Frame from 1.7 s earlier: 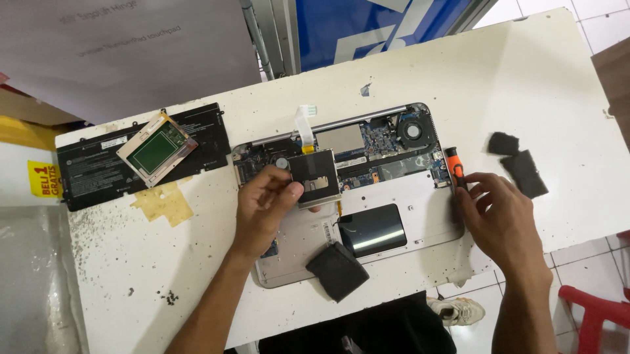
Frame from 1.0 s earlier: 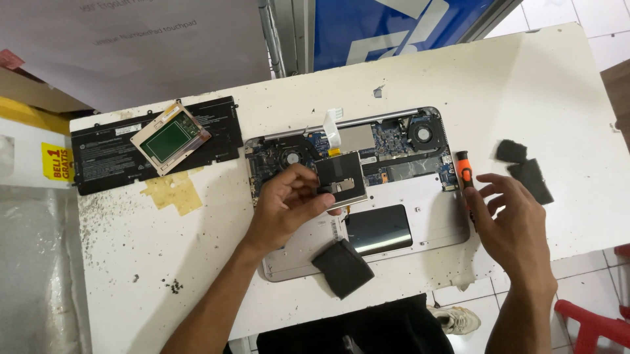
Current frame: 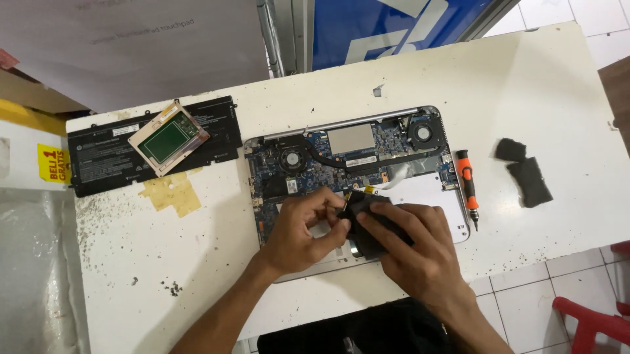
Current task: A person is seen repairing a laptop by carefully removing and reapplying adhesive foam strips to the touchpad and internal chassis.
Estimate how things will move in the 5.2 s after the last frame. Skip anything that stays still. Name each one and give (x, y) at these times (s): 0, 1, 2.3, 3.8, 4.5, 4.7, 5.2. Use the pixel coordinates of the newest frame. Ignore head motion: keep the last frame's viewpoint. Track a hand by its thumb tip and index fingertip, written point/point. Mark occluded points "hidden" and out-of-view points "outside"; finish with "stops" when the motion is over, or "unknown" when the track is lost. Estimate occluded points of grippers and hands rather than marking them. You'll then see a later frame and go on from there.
black touchpad module with white ribbon cable: (358, 208) (358, 235) (366, 218) (346, 215) (354, 217) (354, 214) (359, 221)
black foam pad: (379, 228) (389, 261) (404, 241) (365, 230) (384, 230) (380, 240) (425, 224)
left hand: (350, 224)/(344, 221) (350, 239)/(347, 238) (352, 234)/(353, 214) (359, 230)/(355, 234) (361, 230)/(356, 238) (363, 233)/(363, 231) (360, 234)/(367, 222)
right hand: (401, 234)/(363, 217) (372, 263)/(364, 255) (411, 237)/(398, 236) (384, 222)/(353, 214) (396, 224)/(374, 218) (379, 251)/(368, 237) (428, 210)/(416, 214)

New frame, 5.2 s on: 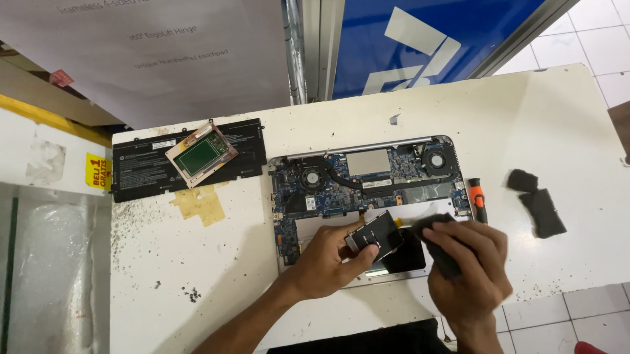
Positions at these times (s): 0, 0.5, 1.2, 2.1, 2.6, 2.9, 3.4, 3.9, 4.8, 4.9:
black touchpad module with white ribbon cable: (376, 237) (382, 238) (374, 232) (373, 232) (369, 226) (368, 224) (366, 224) (366, 228) (365, 224) (362, 223)
black foam pad: (438, 243) (371, 273) (384, 256) (416, 231) (410, 245) (385, 261) (406, 248) (397, 246) (409, 243) (389, 244)
left hand: (377, 249)/(383, 239) (363, 260)/(371, 261) (369, 258)/(373, 248) (377, 244)/(382, 238) (374, 239)/(374, 239) (368, 235)/(372, 237) (369, 235)/(367, 242) (370, 241)/(367, 247) (372, 239)/(370, 230) (373, 244)/(368, 234)
right hand: (442, 231)/(430, 233) (367, 280)/(358, 259) (359, 265)/(360, 247) (421, 219)/(403, 218) (399, 249)/(394, 239) (375, 268)/(367, 258) (417, 246)/(396, 240) (390, 248)/(387, 236) (418, 235)/(398, 234) (391, 240)/(382, 232)

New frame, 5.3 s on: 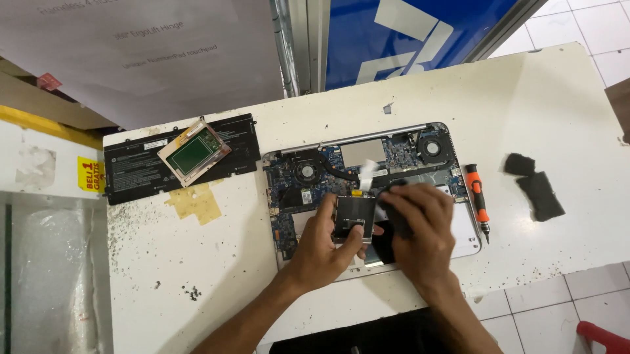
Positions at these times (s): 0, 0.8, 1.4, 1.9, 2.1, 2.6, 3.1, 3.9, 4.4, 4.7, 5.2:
black touchpad module with white ribbon cable: (354, 217) (349, 214) (342, 198) (346, 200) stops
black foam pad: (396, 208) (393, 205) (404, 224) (380, 236) (377, 236) (377, 238) (372, 232) (380, 230) (376, 232) (376, 232) (373, 238)
left hand: (365, 227)/(360, 211) (358, 224)/(350, 193) (341, 204)/(353, 186) (341, 216)/(340, 195) (342, 216)/(340, 189) (349, 216)/(362, 183) (348, 215)/(357, 182) (353, 220)/(355, 177) (351, 221)/(350, 177) (352, 225)/(350, 179) (344, 222)/(349, 175)
right hand: (381, 208)/(386, 194) (396, 210)/(378, 191) (405, 215)/(396, 204) (383, 229)/(371, 216) (372, 235)/(367, 218) (362, 220)/(365, 202) (358, 208)/(360, 200) (357, 211)/(369, 202) (358, 211)/(364, 197) (358, 211)/(366, 198) (361, 212)/(352, 208)

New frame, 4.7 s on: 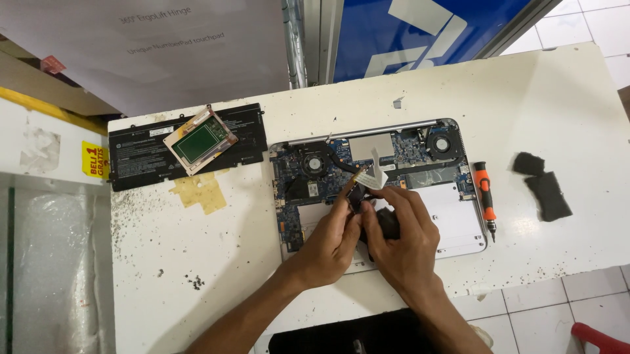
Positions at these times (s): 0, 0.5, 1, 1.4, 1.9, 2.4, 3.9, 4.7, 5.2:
left hand: (361, 218)/(360, 171) (354, 214)/(360, 167) stops
right hand: (368, 203)/(377, 191) (372, 205)/(362, 200) (366, 201)/(375, 200) (364, 197)/(364, 193) (361, 198)/(363, 193) (359, 201)/(361, 195) (359, 206)/(365, 202) (362, 199)/(367, 193) (358, 198)/(381, 180)

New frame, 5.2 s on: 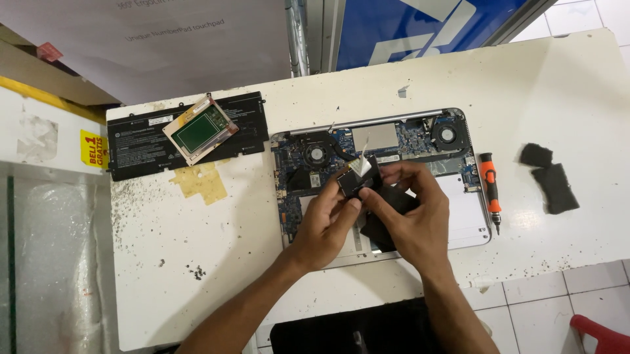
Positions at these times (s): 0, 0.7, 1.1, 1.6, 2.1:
black foam pad: (389, 214) (410, 210) (383, 217) (389, 219) (381, 236)
left hand: (355, 202)/(361, 165) (359, 180)/(363, 173) (358, 190)/(367, 184) (368, 195)/(382, 194) (375, 193)/(385, 203)
right hand: (362, 190)/(386, 171) (431, 198)/(412, 194) (384, 219)/(362, 214) (382, 229)/(374, 223) (372, 234)/(363, 232)

